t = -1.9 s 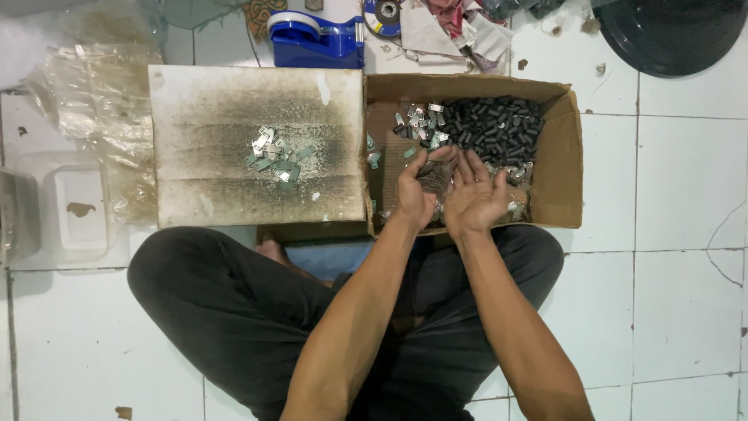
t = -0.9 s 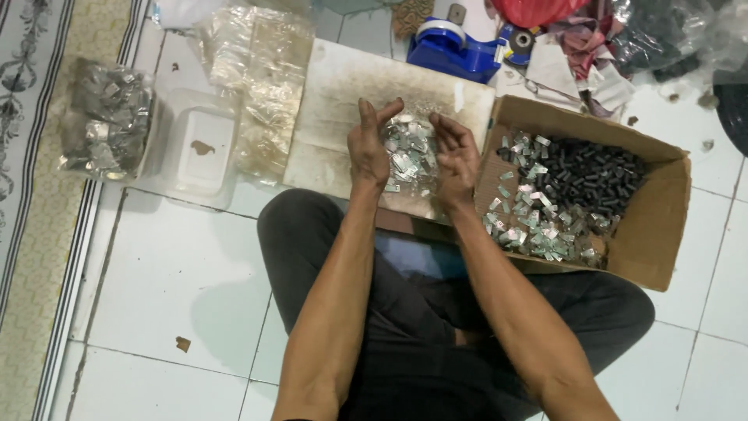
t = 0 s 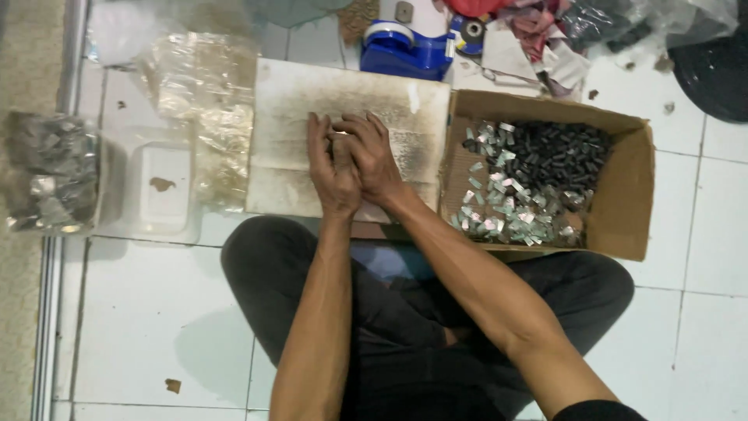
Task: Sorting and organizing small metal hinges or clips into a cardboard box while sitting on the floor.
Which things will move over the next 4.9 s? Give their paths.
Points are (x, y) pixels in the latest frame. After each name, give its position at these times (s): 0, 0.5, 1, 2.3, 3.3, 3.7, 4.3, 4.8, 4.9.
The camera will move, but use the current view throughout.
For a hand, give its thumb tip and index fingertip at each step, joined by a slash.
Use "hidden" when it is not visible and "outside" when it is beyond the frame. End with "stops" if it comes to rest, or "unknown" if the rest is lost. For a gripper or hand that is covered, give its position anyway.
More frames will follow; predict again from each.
pile of small metal clips: (340, 140) (376, 151) stops
handful of small metal clips: hidden hidden (492, 225) (503, 216) (509, 203) (515, 196) (520, 200) (530, 207) (528, 206)
left hand: (342, 142)/(330, 118) (492, 230)/(492, 215) (471, 226)/(470, 223) (511, 206)/(495, 208) (499, 186)/(508, 190) (504, 174)/(513, 174) (516, 178)/(539, 169) (505, 177)/(521, 153) (488, 171)/(515, 151)
right hand: (332, 150)/(327, 137) (512, 220)/(508, 205) (494, 242)/(494, 224) (510, 207)/(512, 207) (579, 170)/(533, 179) (592, 175)/(553, 173) (580, 202)/(550, 177) (568, 192)/(541, 178) (573, 189)/(538, 174)

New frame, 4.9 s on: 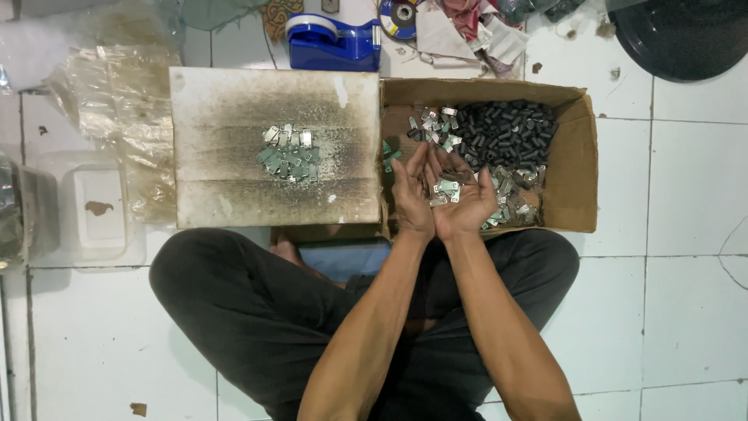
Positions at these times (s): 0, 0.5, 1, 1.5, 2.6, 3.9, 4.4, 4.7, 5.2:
pile of small metal clips: (290, 154) (290, 154) (290, 154) (269, 144) (288, 142) (300, 151) stops
handful of small metal clips: (444, 189) (340, 164) (290, 170) hidden hidden hidden hidden hidden hidden
left hand: (390, 160)/(423, 136) (283, 143)/(316, 111) (225, 135)/(242, 107) (208, 140)/(233, 105) (271, 143)/(255, 115) (402, 177)/(412, 161) (407, 191)/(405, 148) (404, 183)/(406, 170) (403, 186)/(403, 184)
right hand: (489, 167)/(454, 156) (375, 145)/(352, 126) (323, 134)/(299, 107) (275, 171)/(271, 127) (300, 128)/(293, 121) (427, 182)/(430, 162) (430, 206)/(419, 174) (430, 200)/(415, 170) (428, 196)/(423, 187)

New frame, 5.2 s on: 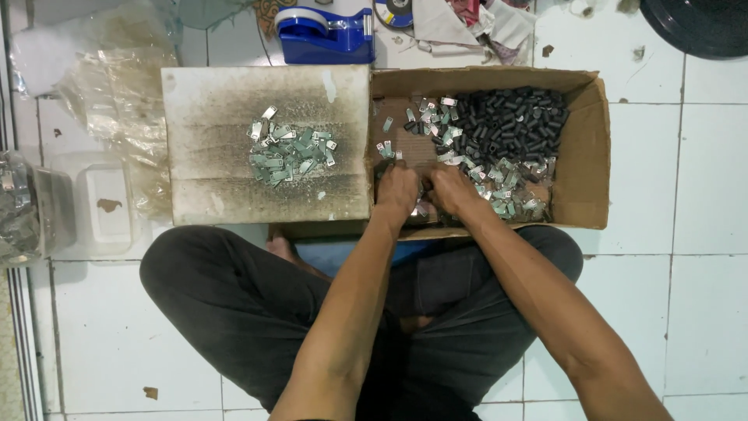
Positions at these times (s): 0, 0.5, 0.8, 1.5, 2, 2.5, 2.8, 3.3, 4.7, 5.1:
handful of small metal clips: hidden hidden hidden (485, 201) (479, 206) (476, 204) (471, 201) (467, 194) (441, 184) (411, 169)
left hand: (407, 183)/(407, 180) (421, 173)/(418, 172) (421, 162)/(428, 169) (474, 210)/(467, 207) (464, 197)/(465, 204) (459, 201)/(460, 207) (465, 177)/(449, 188) (466, 157)/(458, 172) (427, 154)/(439, 157) (377, 137)/(405, 140)
right hand: (432, 194)/(427, 185) (440, 172)/(441, 163) (460, 153)/(456, 151) (481, 225)/(492, 194) (484, 213)/(487, 201) (475, 221)/(476, 208) (475, 209)/(480, 199) (501, 188)/(496, 172) (479, 164)/(456, 162) (456, 139)/(433, 135)

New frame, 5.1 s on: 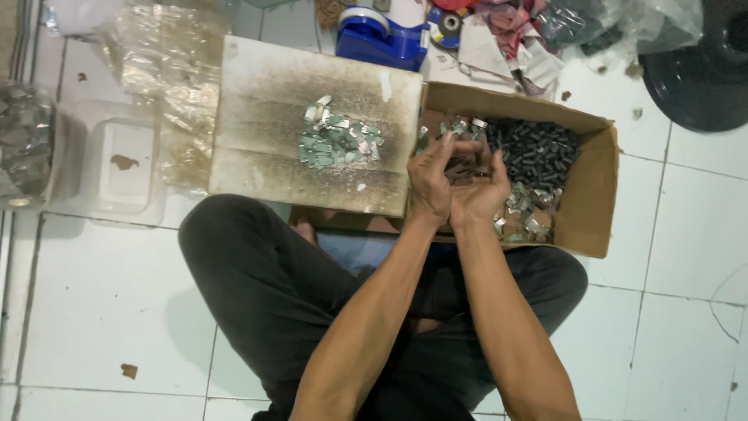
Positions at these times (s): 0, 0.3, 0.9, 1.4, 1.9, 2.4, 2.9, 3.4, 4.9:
pile of small metal clips: (340, 138) (340, 138) (340, 132) (314, 124) (326, 138) (337, 138) stops
handful of small metal clips: (463, 171) (396, 140) (343, 146) hidden hidden hidden hidden hidden hidden
left hand: (448, 133)/(470, 141) (374, 109)/(392, 114) (290, 85)/(302, 82) (314, 104)/(283, 80) (357, 123)/(333, 88) (469, 218)/(434, 181) (462, 216)/(433, 191) (459, 221)/(432, 196) (460, 217)/(437, 201)
right hand: (503, 151)/(482, 145) (412, 123)/(406, 107) (334, 169)/(353, 99) (303, 146)/(305, 124) (405, 129)/(401, 120) (437, 140)/(439, 122) (434, 153)/(437, 125) (433, 158)/(440, 141) (423, 159)/(437, 132)

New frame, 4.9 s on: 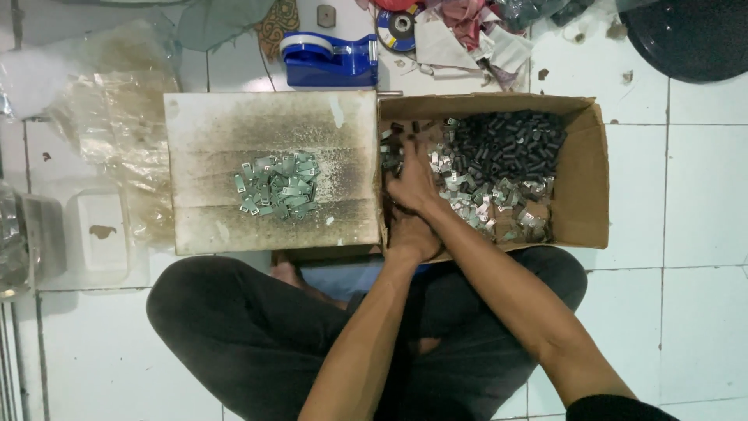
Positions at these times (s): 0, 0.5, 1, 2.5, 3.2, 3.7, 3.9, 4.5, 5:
handful of small metal clips: hidden (402, 183) (396, 169) (426, 184) (425, 186) (423, 188) (423, 189) (427, 197) (405, 190)
left hand: (435, 233)/(412, 216) (430, 226)/(407, 204) (416, 215)/(393, 181) (407, 168)/(419, 168) (407, 167)/(421, 172) (409, 169)/(420, 177) (410, 174)/(417, 182) (424, 186)/(432, 191) (421, 205)/(424, 212)
right hand: (388, 176)/(400, 143) (424, 160)/(419, 147) (400, 177)/(406, 146) (436, 168)/(434, 166) (439, 188)/(441, 177) (442, 185)/(438, 180) (433, 195)/(432, 183) (459, 157)/(463, 138) (407, 171)/(405, 160)

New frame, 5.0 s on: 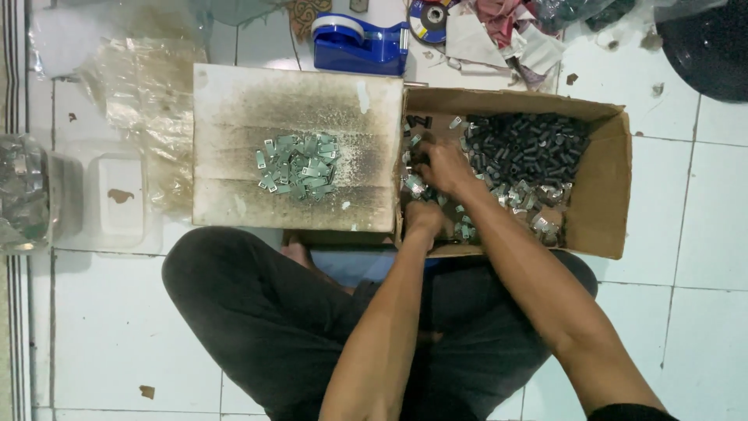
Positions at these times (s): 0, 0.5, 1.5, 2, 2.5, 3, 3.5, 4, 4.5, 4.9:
pile of small metal clips: (298, 165) (298, 165) (298, 165) (298, 165) (298, 165) (298, 151) (299, 165) (313, 162) (304, 163) (304, 163)
handful of small metal clips: (417, 187) (416, 191) (444, 182) (443, 179) (319, 171) hidden hidden hidden hidden hidden
left hand: (432, 204)/(434, 211) (424, 205)/(434, 215) (416, 157)/(444, 154) (397, 164)/(433, 141) (285, 158)/(311, 123) (278, 143)/(274, 125) (274, 139)/(273, 119) (319, 159)/(291, 128) (430, 229)/(418, 208) (415, 201)/(414, 188)
right hand: (421, 168)/(420, 157) (420, 187)/(418, 152) (479, 165)/(475, 151) (479, 165)/(461, 161) (353, 147)/(335, 118) (306, 166)/(278, 112) (289, 151)/(277, 145) (357, 149)/(351, 138) (439, 194)/(438, 182) (461, 148)/(483, 134)

